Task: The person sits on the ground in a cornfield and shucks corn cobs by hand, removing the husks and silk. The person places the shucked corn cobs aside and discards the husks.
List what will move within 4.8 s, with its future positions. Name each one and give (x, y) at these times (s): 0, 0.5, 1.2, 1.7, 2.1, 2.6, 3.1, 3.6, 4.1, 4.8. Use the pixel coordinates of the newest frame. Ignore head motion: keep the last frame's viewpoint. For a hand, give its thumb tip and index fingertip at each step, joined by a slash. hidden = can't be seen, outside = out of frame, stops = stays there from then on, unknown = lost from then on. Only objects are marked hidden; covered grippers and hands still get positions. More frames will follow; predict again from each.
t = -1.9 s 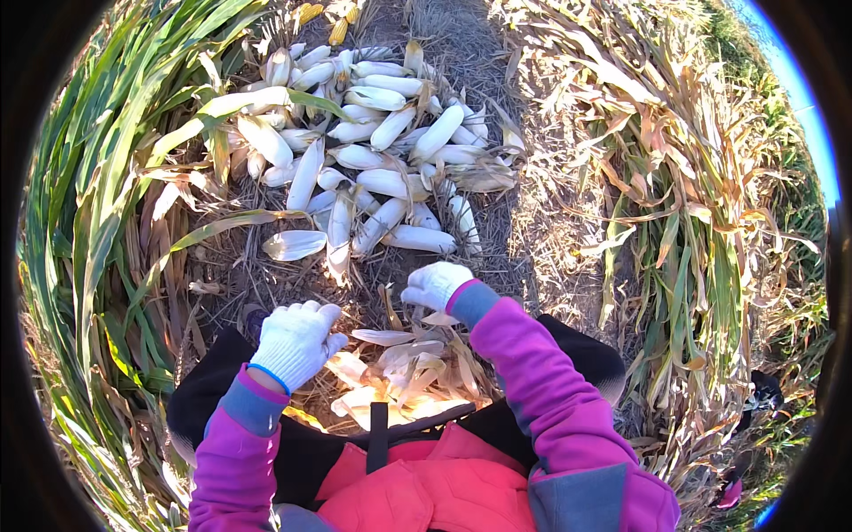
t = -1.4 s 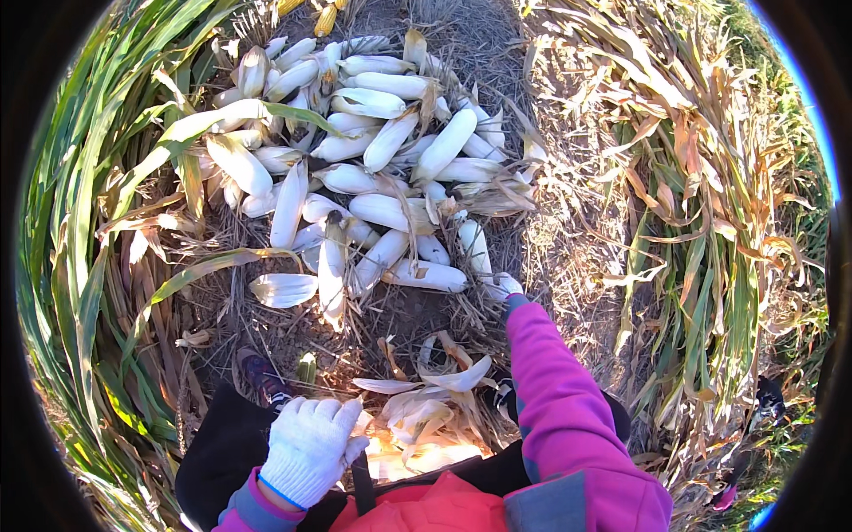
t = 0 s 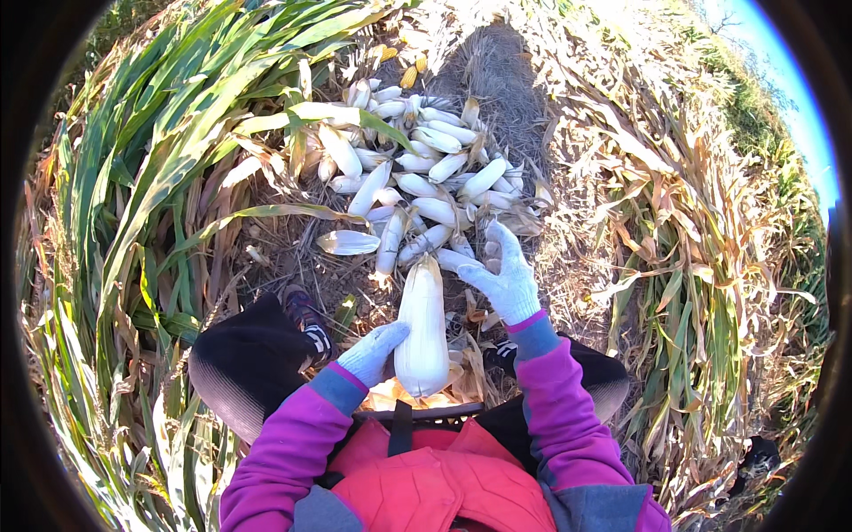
corn cob with pale husk: (422, 327) (406, 315) (350, 289) (437, 319) (435, 314) (425, 332) (362, 304) (408, 304) (415, 322) (432, 328)
left hand: (404, 321)/(424, 325) (422, 337)/(406, 308) (358, 288)/(352, 281) (442, 341)/(431, 314) (454, 352)/(425, 322) (422, 323)/(438, 327) (338, 283)/(361, 285) (382, 290)/(402, 290) (392, 284)/(398, 281) (391, 296)/(402, 298)
right hand: (464, 268)/(492, 228) (418, 302)/(416, 293) (431, 334)/(442, 314) (437, 297)/(436, 269) (448, 277)/(449, 271) (449, 286)/(446, 283) (434, 366)/(433, 367) (409, 331)/(414, 294) (417, 357)/(426, 315) (434, 352)/(427, 322)

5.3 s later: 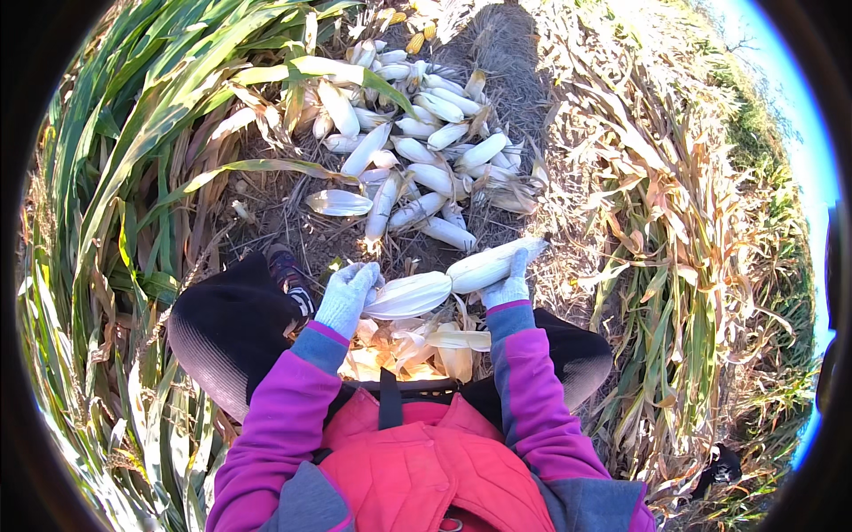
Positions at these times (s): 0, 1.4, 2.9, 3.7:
corn cob with pale husk: (493, 265) (397, 269) (404, 288) (394, 275)
left hand: (374, 267)/(380, 280) (400, 284)/(407, 277) (390, 279)/(409, 267) (389, 274)/(396, 256)
right hand: (518, 252)/(496, 249) (403, 375)/(400, 365) (430, 240)/(426, 236) (411, 260)/(417, 229)

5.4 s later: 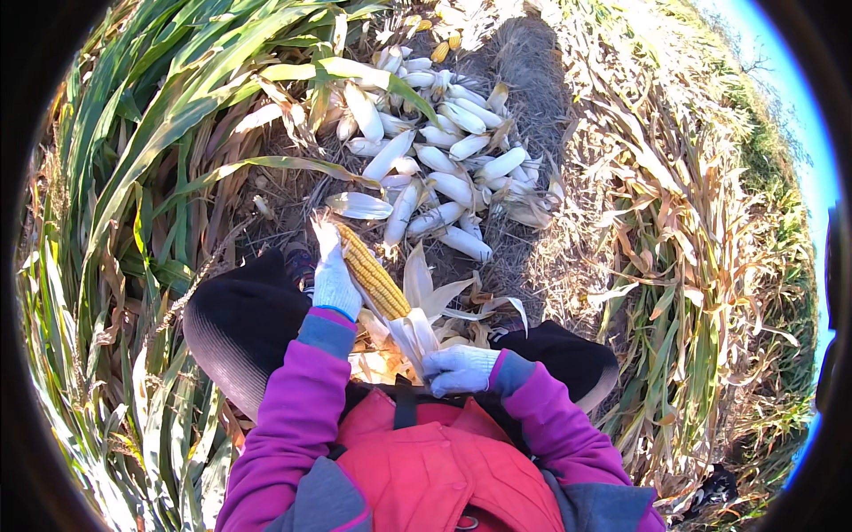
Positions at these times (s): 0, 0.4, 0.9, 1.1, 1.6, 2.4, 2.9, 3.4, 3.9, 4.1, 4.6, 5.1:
corn cob with pale husk: (370, 273) (389, 275) (407, 277) (410, 283) (409, 305) (416, 302) (478, 275) (533, 275) (517, 245) (510, 244) (449, 294) (414, 338)
left hand: (340, 238)/(364, 242) (348, 236)/(381, 234) (388, 258)/(384, 247) (385, 258)/(389, 253) (387, 252)/(396, 257) (411, 269)/(413, 263) (347, 249)/(362, 256) (415, 312)/(410, 299) (398, 300)/(401, 271) (444, 325)/(445, 301) (399, 264)/(419, 261) (390, 264)/(413, 270)
right hand: (433, 378)/(431, 369) (422, 310)/(430, 278) (386, 318)/(420, 288) (390, 323)/(412, 289) (397, 348)/(400, 305) (404, 334)/(410, 300) (484, 278)/(478, 262) (537, 271)/(542, 259) (514, 245)/(525, 232) (503, 246)/(516, 230) (415, 309)/(456, 271) (437, 304)/(449, 265)

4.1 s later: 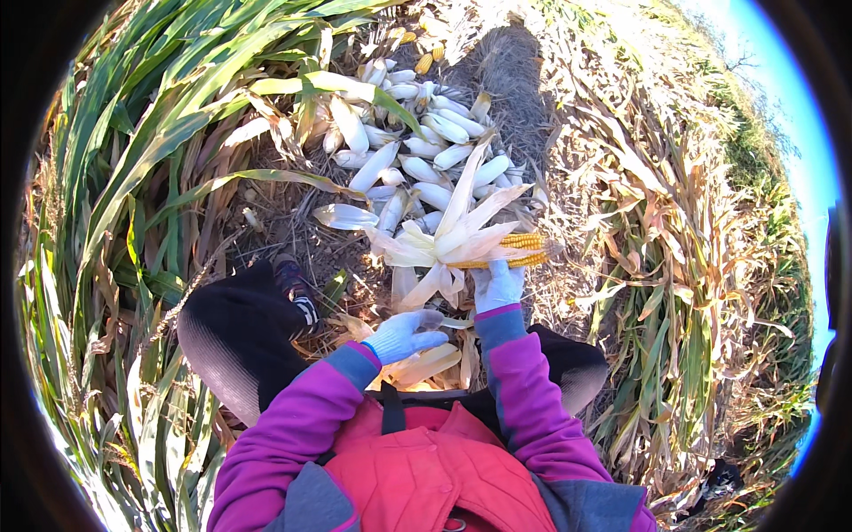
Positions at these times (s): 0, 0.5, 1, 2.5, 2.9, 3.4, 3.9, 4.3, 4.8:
corn cob with pale husk: (498, 251) (439, 300) (405, 344) (429, 355) (426, 372) (426, 352) (425, 358) (393, 324) (423, 335)
left hand: (435, 331)/(436, 308) (389, 271)/(409, 269) (381, 272)/(404, 279) (450, 318)/(429, 300) (458, 326)/(452, 307) (442, 321)/(453, 327) (433, 335)/(453, 327) (394, 299)/(402, 281) (437, 349)/(437, 319)
right hand: (490, 253)/(504, 238) (405, 315)/(444, 278) (427, 310)/(438, 272) (443, 271)/(435, 265) (429, 296)/(416, 283) (484, 227)/(470, 237) (532, 223)/(526, 221) (452, 296)/(467, 272) (398, 285)/(399, 264)

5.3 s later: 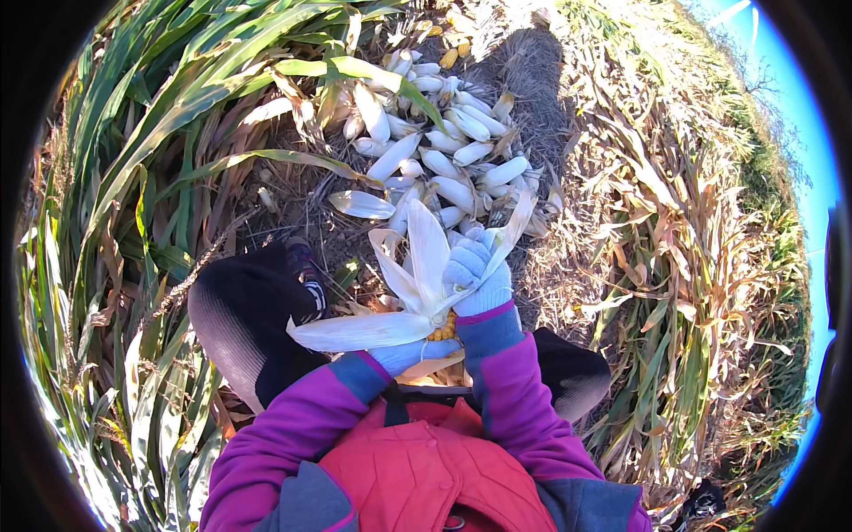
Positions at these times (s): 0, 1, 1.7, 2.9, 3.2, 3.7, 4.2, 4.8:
corn cob with pale husk: (441, 329) (400, 352) (440, 337) (395, 301) (457, 196) hidden hidden hidden
heap of loose corn husks: (434, 370) (434, 370) (434, 370) (434, 370) (434, 370) (434, 370) (408, 322) (415, 344)
left hand: (455, 349)/(452, 321) (423, 383)/(429, 352) (454, 357)/(450, 318) (358, 119)/(362, 108) (368, 147)/(373, 144) (365, 160)/(372, 156) (377, 167)/(379, 173) (379, 185)/(382, 187)
right hand: (490, 230)/(489, 240) (404, 354)/(388, 324) (494, 256)/(493, 277) (395, 321)/(393, 324) (463, 191)/(451, 204) (414, 214)/(426, 205) (387, 309)/(389, 287) (421, 234)/(418, 249)

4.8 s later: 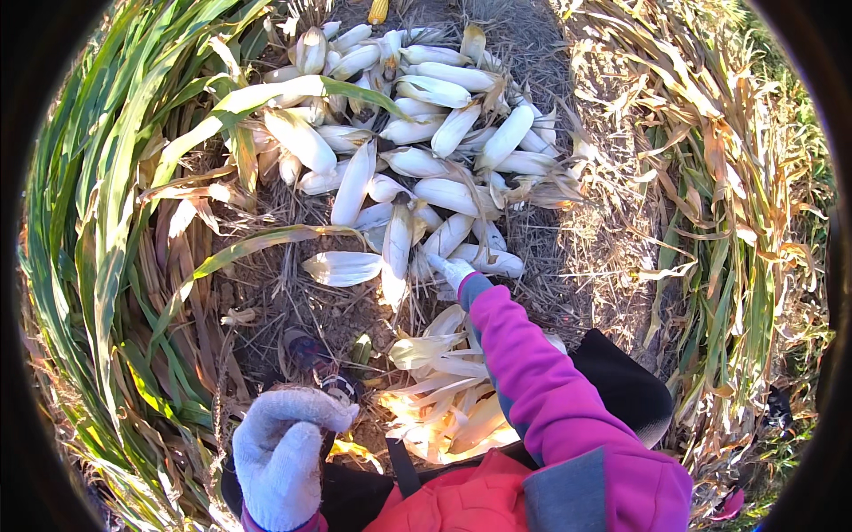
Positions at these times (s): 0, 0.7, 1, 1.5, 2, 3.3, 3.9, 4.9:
corn cob with pale husk: (445, 241) (413, 291) (378, 385) (421, 457) (428, 459) (315, 418) (434, 453) (324, 417)
left hand: (312, 430)/(321, 415) (376, 361)/(359, 329) (391, 390)/(386, 356) (438, 462)/(425, 418) (427, 473)/(434, 425) (254, 417)/(302, 390) (387, 440)/(438, 412) (267, 412)/(312, 389)
right hand: (433, 255)/(436, 265) (408, 347)/(416, 312) (439, 437)/(426, 370) (403, 470)/(409, 425) (423, 447)/(414, 424) (517, 449)/(514, 433) (425, 417)/(425, 404) (439, 455)/(436, 442)

